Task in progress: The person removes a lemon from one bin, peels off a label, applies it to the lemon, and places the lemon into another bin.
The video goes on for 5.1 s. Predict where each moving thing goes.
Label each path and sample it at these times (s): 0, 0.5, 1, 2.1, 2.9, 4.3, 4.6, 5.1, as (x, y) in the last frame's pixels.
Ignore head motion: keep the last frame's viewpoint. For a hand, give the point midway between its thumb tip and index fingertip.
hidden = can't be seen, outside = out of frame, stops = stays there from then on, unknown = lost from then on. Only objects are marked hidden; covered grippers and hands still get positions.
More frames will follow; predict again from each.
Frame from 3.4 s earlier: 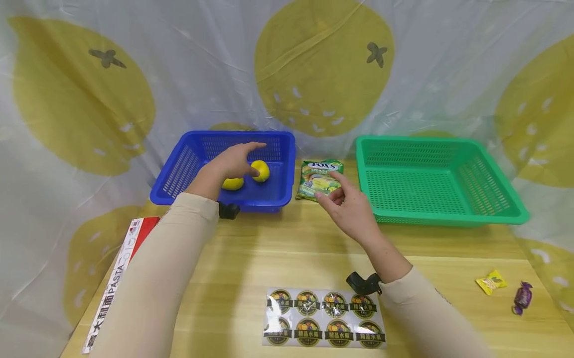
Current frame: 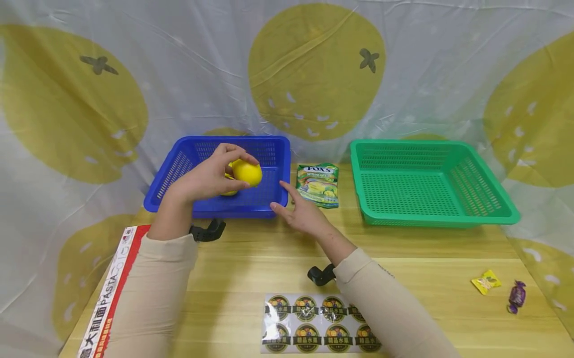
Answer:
yellow lemon: (248, 173) (256, 220) (283, 255) (317, 263) stops
round black and gold sticker: (354, 311) (354, 311) (354, 311) (354, 311) (354, 311) (362, 308) (359, 298) (343, 292)
left hand: (246, 176) (255, 228) (284, 262) (315, 263) (284, 287) (281, 304) (281, 304) (304, 295)
right hand: (269, 191) (273, 202) (315, 243) (350, 307) (345, 305) (357, 304) (362, 302) (342, 297)

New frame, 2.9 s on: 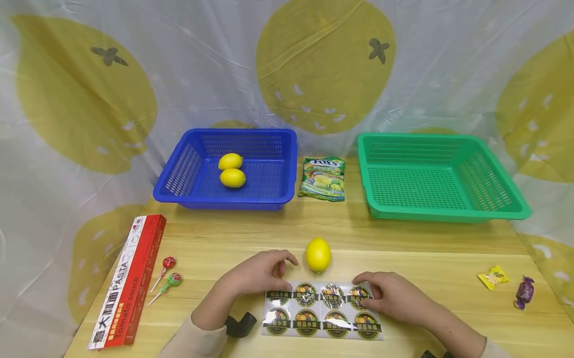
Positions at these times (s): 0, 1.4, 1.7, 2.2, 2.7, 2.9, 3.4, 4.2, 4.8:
round black and gold sticker: (360, 296) (365, 299) (362, 289) (347, 283) (331, 270) (328, 266) (323, 252) stops
left hand: (290, 278) (286, 294) (286, 294) (309, 286) (314, 277) (311, 272) (308, 256) stops
right hand: (349, 297) (361, 296) (366, 294) (346, 289) (333, 273) (333, 267) (327, 254) stops

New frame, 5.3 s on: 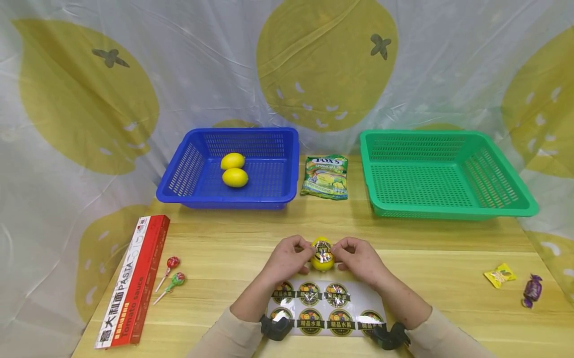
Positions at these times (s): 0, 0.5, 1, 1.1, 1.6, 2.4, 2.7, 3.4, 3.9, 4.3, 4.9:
yellow lemon: (323, 254) (325, 231) (326, 216) (328, 216) (335, 220) (322, 221) (317, 224) (333, 227) (339, 218) (335, 219) (330, 223)
round black and gold sticker: (323, 252) (326, 233) (327, 219) (329, 221) (334, 228) (321, 225) (316, 229) (335, 228) (340, 221) (338, 220) (332, 223)
left hand: (309, 253) (310, 235) (312, 222) (314, 224) (320, 231) (309, 210) (312, 209) (322, 221) (324, 223) stops
right hand: (326, 252) (330, 236) (334, 216) (331, 213) (325, 211) (321, 211) (317, 216) (332, 210) (329, 211) (338, 210) (339, 209)

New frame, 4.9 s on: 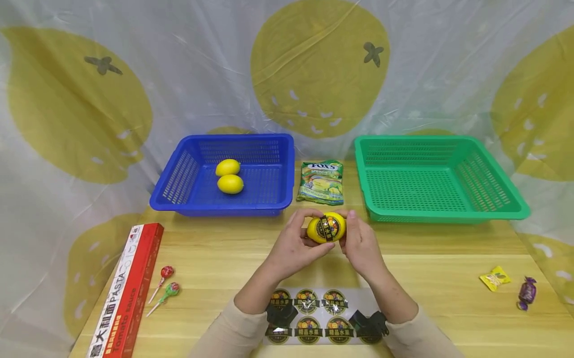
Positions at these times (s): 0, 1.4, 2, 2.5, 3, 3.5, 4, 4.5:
yellow lemon: (326, 228) (330, 214) (386, 197) (391, 195) (392, 193) (417, 171) stops
round black and gold sticker: (328, 228) (332, 213) (390, 195) (397, 195) (406, 182) (417, 164) stops
left hand: (322, 232) (325, 217) (382, 196) (387, 195) (381, 190) (341, 215) (274, 193) (232, 177)
right hand: (335, 214) (436, 209) (436, 209) (434, 209) (435, 210) (389, 208) (325, 209) (282, 196)

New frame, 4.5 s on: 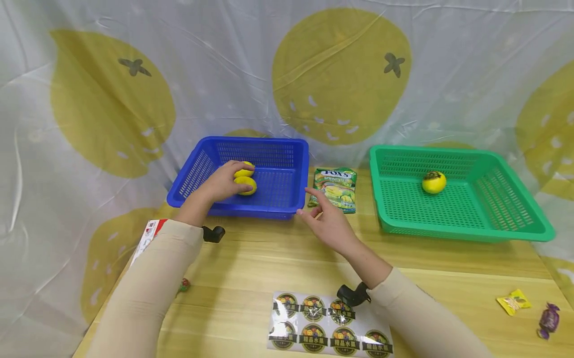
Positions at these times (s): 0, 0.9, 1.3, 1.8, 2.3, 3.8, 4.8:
yellow lemon: (245, 186) (246, 185) (246, 186) (249, 181) (252, 172) (324, 255) (332, 252)
left hand: (246, 178) (243, 185) (243, 185) (246, 182) (249, 171) (321, 248) (326, 244)
right hand: (295, 200) (286, 196) (286, 196) (286, 195) (287, 194) (341, 291) (335, 311)

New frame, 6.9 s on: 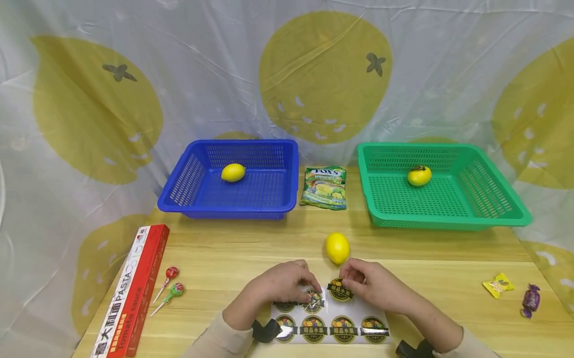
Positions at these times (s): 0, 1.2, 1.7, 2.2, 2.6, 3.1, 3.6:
yellow lemon: (337, 249) (337, 249) (337, 249) (337, 249) (337, 249) (331, 228) (330, 225)
round black and gold sticker: (340, 289) (337, 237) (338, 236) (338, 238) (337, 240) (331, 229) (330, 228)
left hand: (310, 299) (322, 242) (325, 241) (323, 244) (324, 245) (316, 233) (317, 232)
right hand: (336, 284) (342, 239) (344, 240) (342, 243) (341, 244) (336, 232) (333, 231)

